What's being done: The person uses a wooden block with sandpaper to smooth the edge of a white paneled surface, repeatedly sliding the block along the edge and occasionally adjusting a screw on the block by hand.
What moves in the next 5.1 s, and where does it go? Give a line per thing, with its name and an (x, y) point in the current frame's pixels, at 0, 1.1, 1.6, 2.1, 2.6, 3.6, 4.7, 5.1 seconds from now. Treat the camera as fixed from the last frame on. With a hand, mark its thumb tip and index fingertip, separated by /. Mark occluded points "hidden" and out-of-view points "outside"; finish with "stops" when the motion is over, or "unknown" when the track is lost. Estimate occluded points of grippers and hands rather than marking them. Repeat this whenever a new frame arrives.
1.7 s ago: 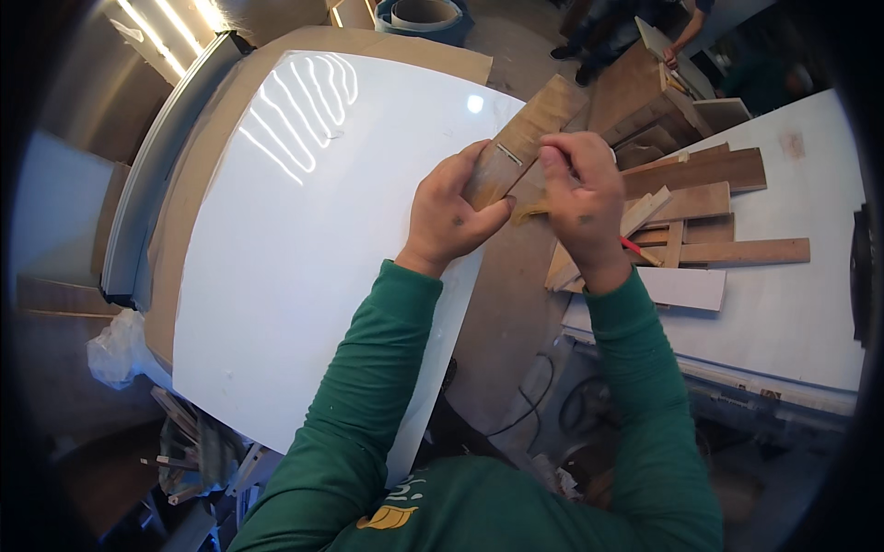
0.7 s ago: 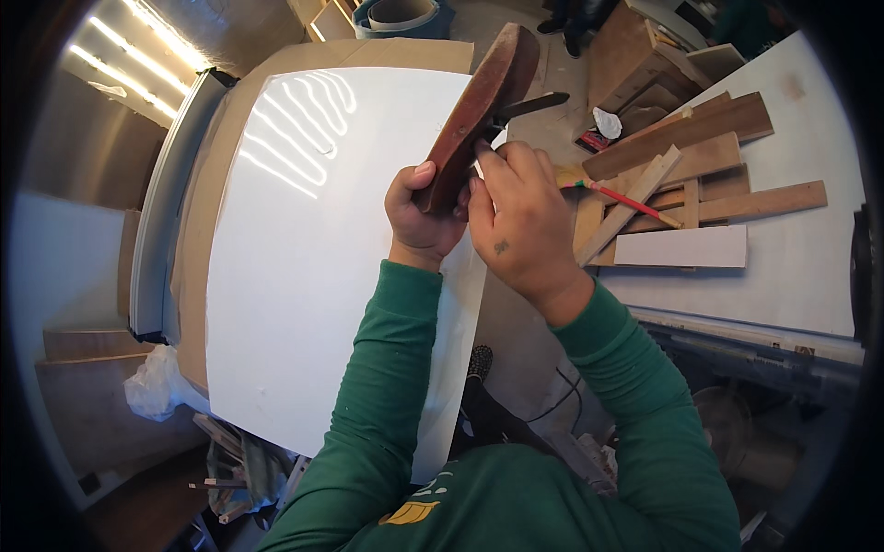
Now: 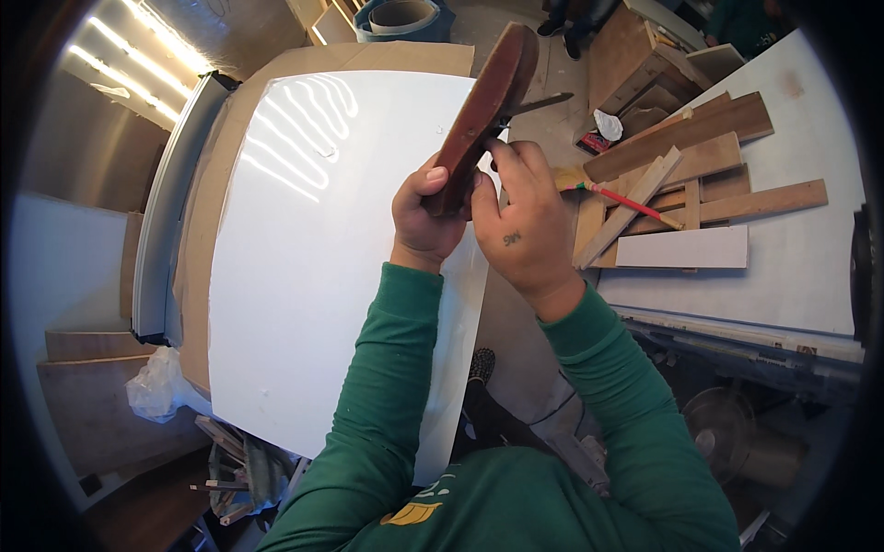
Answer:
wooden hand plane: (482, 117) (481, 117) (475, 118) (488, 114) (525, 131) (509, 123) (485, 119) (467, 116)
left hand: (432, 163)/(476, 133) (424, 169)/(479, 142) (426, 165)/(484, 143) (449, 179)/(488, 136) (517, 197)/(495, 135) (477, 182)/(495, 140) (415, 171)/(474, 154) (400, 168)/(487, 145)
right hand: (487, 178)/(488, 145) (494, 158)/(494, 175) (545, 200)/(543, 221) (480, 205)/(497, 144) (533, 185)/(515, 142) (503, 171)/(503, 147) (472, 183)/(472, 174) (505, 245)/(505, 235)

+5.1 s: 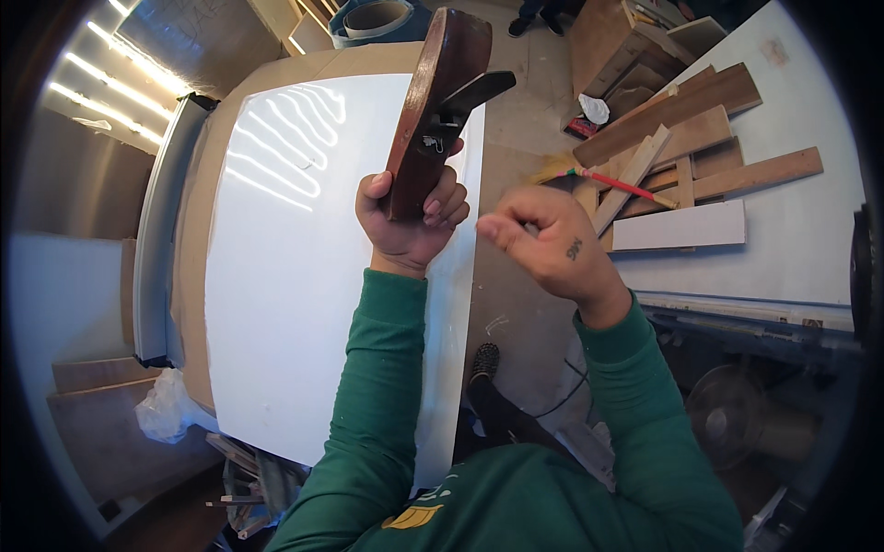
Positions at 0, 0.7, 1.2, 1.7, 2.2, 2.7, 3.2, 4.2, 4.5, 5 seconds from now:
wooden hand plane: (437, 113) (459, 119) (469, 121) (482, 128) (497, 131) (475, 118) (465, 117) (405, 110) stops
left hand: (374, 173)/(462, 141) (390, 176)/(471, 150) (414, 177)/(469, 146) (434, 190)/(472, 153) (448, 191)/(477, 152) (439, 175)/(463, 140) (435, 171)/(457, 138) (387, 159)/(413, 142) stops
right hand: (487, 241)/(487, 231) (482, 192)/(488, 183) (489, 180)/(483, 157) (466, 203)/(475, 156) (476, 215)/(490, 173) unknown

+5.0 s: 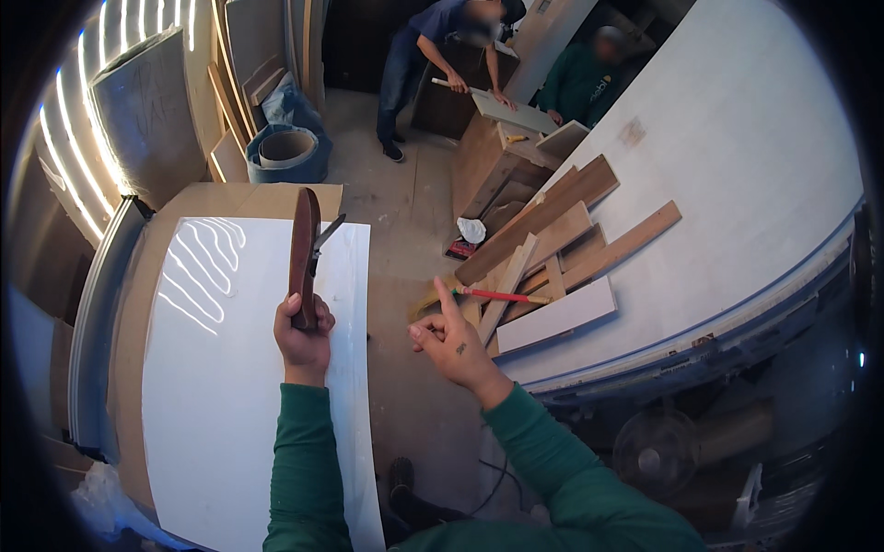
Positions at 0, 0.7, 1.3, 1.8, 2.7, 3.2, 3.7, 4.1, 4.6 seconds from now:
wooden hand plane: (304, 258) (305, 258) (313, 256) (311, 254) (311, 255) (316, 258) (353, 259) (412, 239) (380, 217)
left hand: (293, 294)/(310, 285) (293, 296)/(310, 285) (302, 295)/(319, 285) (297, 293)/(313, 282) (299, 294)/(313, 285) (302, 299)/(321, 286) (337, 305)/(348, 287) (360, 304)/(349, 283) (358, 310)/(353, 292)
right hand: (415, 329)/(439, 282) (385, 351)/(387, 296) (464, 264)/(506, 201) (396, 350)/(417, 366) (386, 383)/(385, 370) (345, 332)/(347, 323) (358, 269)/(333, 281) (425, 228)/(403, 244) (380, 199)/(375, 212)

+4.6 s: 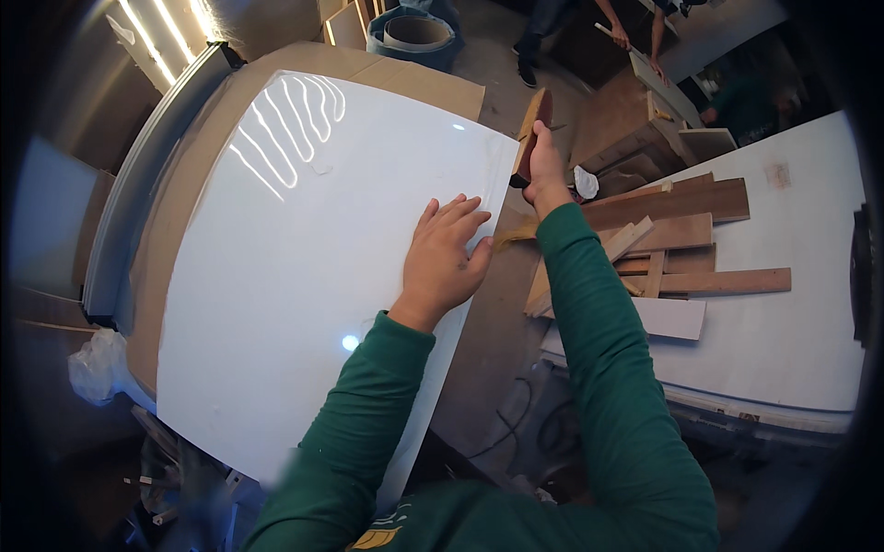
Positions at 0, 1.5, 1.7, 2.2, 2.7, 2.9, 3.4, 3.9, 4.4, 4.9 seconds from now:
wooden hand plane: (529, 138) (515, 199) (505, 240) (542, 214) (530, 141) (527, 141) (529, 147) (515, 181) (473, 333) (544, 166)
left hand: (486, 239)/(486, 215) (477, 222)/(480, 200) (474, 221)/(479, 198) (471, 218)/(476, 196) (470, 221)/(472, 196) (472, 222)/(473, 197) (474, 221)/(475, 197) (470, 219)/(473, 196) (474, 217)/(475, 193) (475, 211)/(479, 192)
right hand: (540, 120)/(522, 130) (528, 184)/(497, 193) (510, 233)/(487, 240) (557, 198)/(534, 197) (545, 107)/(528, 121) (542, 108)/(527, 123) (543, 115)/(527, 132) (537, 148)/(510, 162) (483, 311)/(466, 318) (565, 138)/(541, 140)

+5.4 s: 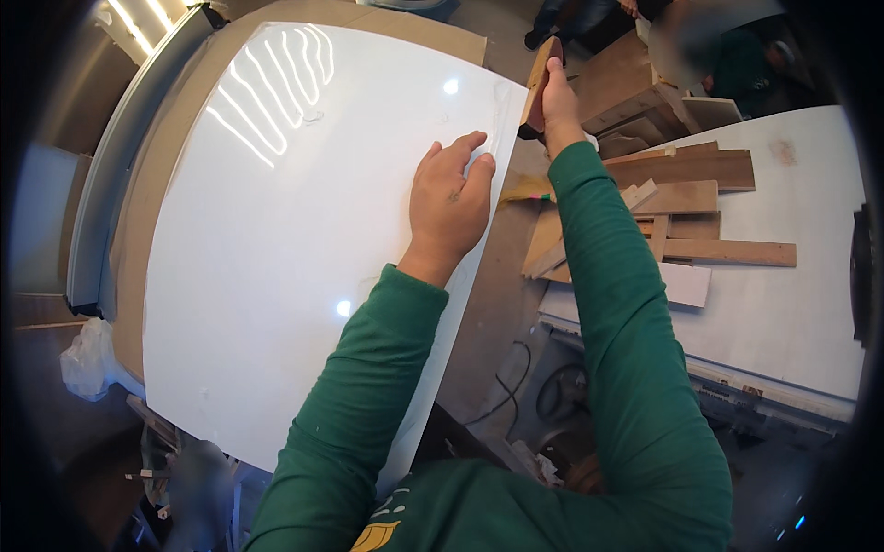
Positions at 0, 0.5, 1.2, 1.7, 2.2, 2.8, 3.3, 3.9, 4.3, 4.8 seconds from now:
wooden hand plane: (539, 90) (536, 108) (522, 196) (543, 89) (519, 165) (539, 90) (532, 100) (530, 106) (540, 113) (536, 123)
left hand: (487, 158)/(488, 140) (490, 158)/(489, 138) (473, 149)/(477, 132) (488, 153)/(489, 137) (487, 151)/(487, 131) (484, 150)/(483, 133) (480, 150)/(482, 133) (481, 155)/(479, 136) (483, 149)/(483, 133) (463, 144)/(471, 127)
right hand: (555, 59)/(541, 76) (554, 74)/(531, 87) (557, 165)/(522, 164) (560, 55)/(541, 67) (537, 136)/(503, 137) (561, 60)/(531, 70) (551, 70)/(527, 82) (546, 81)/(519, 86) (550, 91)/(524, 96) (558, 96)/(533, 103)

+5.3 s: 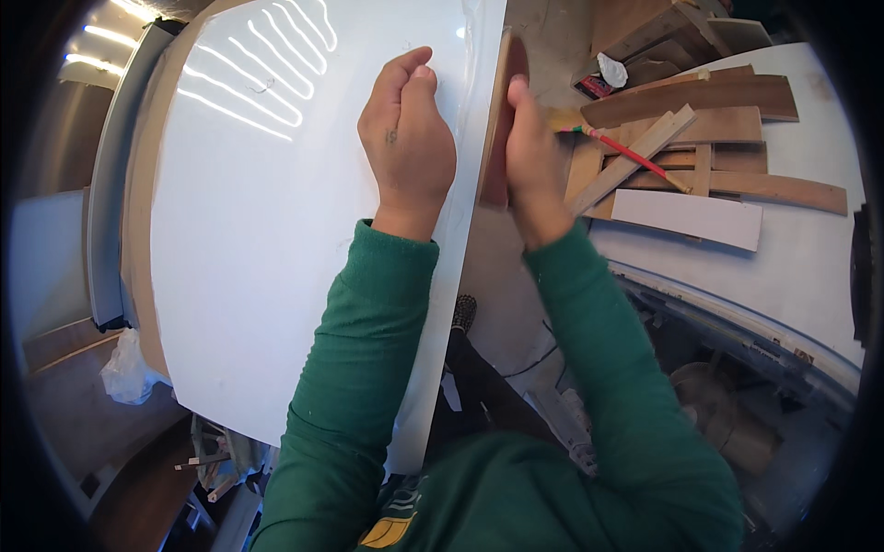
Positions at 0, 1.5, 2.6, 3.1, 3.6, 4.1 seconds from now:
wooden hand plane: (503, 117) (474, 302) (459, 383) (450, 426) (502, 311) (504, 171)
left hand: (421, 68)/(433, 52) (412, 60)/(432, 42) (420, 45)/(433, 33) (433, 38)/(435, 28) (441, 185)/(438, 135) (403, 287)/(388, 213)
right hand: (527, 71)/(497, 81) (487, 260)/(474, 258) (470, 368)/(462, 345) (457, 409)/(454, 394) (523, 286)/(480, 282) (521, 129)/(487, 146)

